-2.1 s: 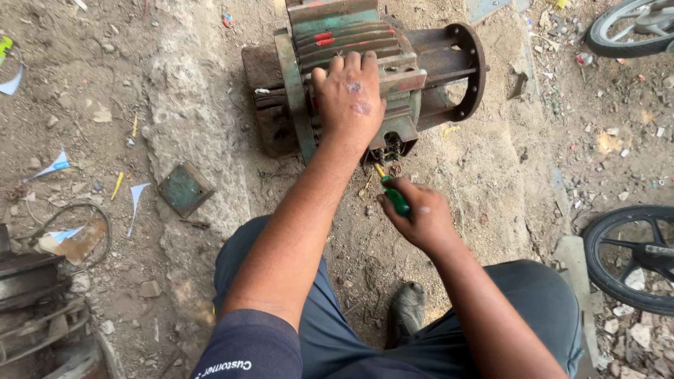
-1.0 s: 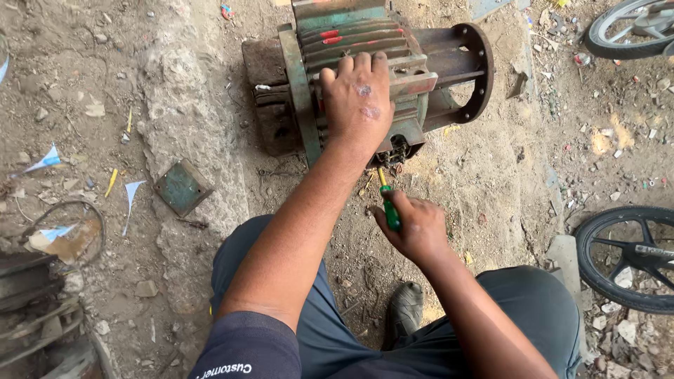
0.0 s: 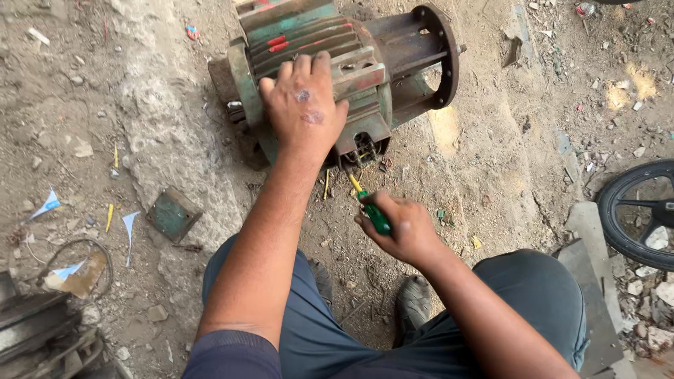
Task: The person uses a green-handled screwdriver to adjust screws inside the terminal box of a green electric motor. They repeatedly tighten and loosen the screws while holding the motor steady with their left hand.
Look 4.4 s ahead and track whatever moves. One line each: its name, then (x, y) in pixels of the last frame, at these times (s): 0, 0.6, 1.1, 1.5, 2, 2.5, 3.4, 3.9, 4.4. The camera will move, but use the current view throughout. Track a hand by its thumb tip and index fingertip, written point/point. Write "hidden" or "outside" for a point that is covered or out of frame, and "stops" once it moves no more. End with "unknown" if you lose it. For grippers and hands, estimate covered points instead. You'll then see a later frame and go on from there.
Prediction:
green-handled screwdriver: (365, 199) (431, 201) (421, 204) (423, 211) (415, 196) (424, 226) (410, 79) (408, 98) (406, 91)
green electric motor: (337, 82) (335, 75) (330, 69) (326, 53) (325, 56) (325, 56) (336, 44) (332, 48) (332, 47)
left hand: (346, 107)/(319, 53) (332, 77)/(310, 32) (319, 41)/(301, 4) outside (317, 8)/outside (334, 79)/(352, 75) (324, 75)/(358, 58) (338, 55)/(368, 57) (341, 53)/(364, 59)
right hand: (363, 217)/(369, 200) (428, 224)/(433, 204) (420, 225)/(420, 205) (424, 233)/(422, 211) (415, 219)/(413, 198) (435, 252)/(427, 223) (417, 93)/(410, 76) (417, 118)/(409, 98) (417, 106)/(410, 88)

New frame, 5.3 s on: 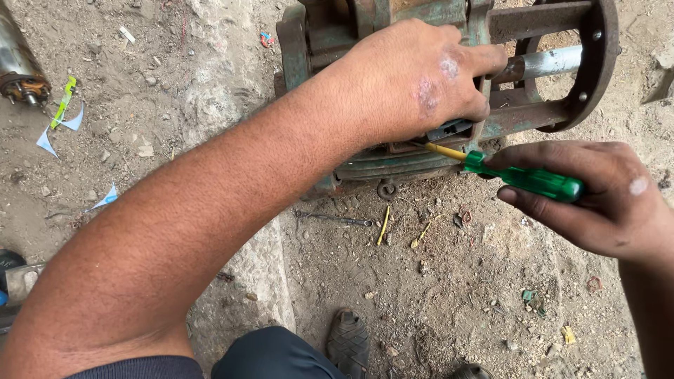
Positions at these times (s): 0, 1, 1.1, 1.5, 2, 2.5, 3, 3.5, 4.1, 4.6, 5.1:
green-handled screwdriver: (493, 168) (539, 163) (517, 166) (609, 224) (559, 240) (432, 192) (445, 172) (458, 203) (434, 270) (456, 306) (461, 302)
green electric motor: (427, 79) (425, 74) (424, 74) (421, 79) (421, 84) (421, 84) (418, 87) (424, 94) (431, 116) (430, 137) (432, 138)
left hand: (449, 98)/(463, 108) (454, 97)/(480, 111) (455, 98)/(481, 112) (445, 107)/(465, 110) (433, 123)/(455, 119) (445, 79)/(507, 34) (415, 116)/outside (418, 138)/outside (417, 154)/(448, 62) (412, 176)/(452, 91) (413, 170)/(452, 102)
right hand: (511, 200)/(498, 163) (550, 198)/(529, 159) (532, 202)/(509, 162) (613, 273)/(599, 231) (572, 288)/(580, 245) (433, 226)/(432, 188) (443, 194)/(454, 162) (455, 226)/(465, 194) (431, 297)/(439, 269) (452, 325)/(454, 297) (460, 328)/(463, 298)

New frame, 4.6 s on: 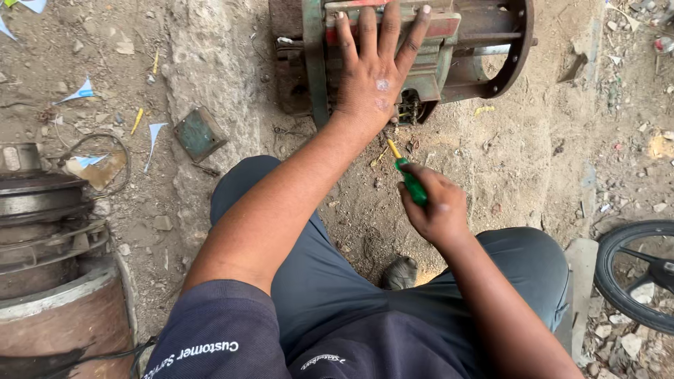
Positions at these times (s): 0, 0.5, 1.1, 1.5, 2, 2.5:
green-handled screwdriver: (404, 168) (408, 168) (407, 176) (406, 170) (408, 166) (418, 168)

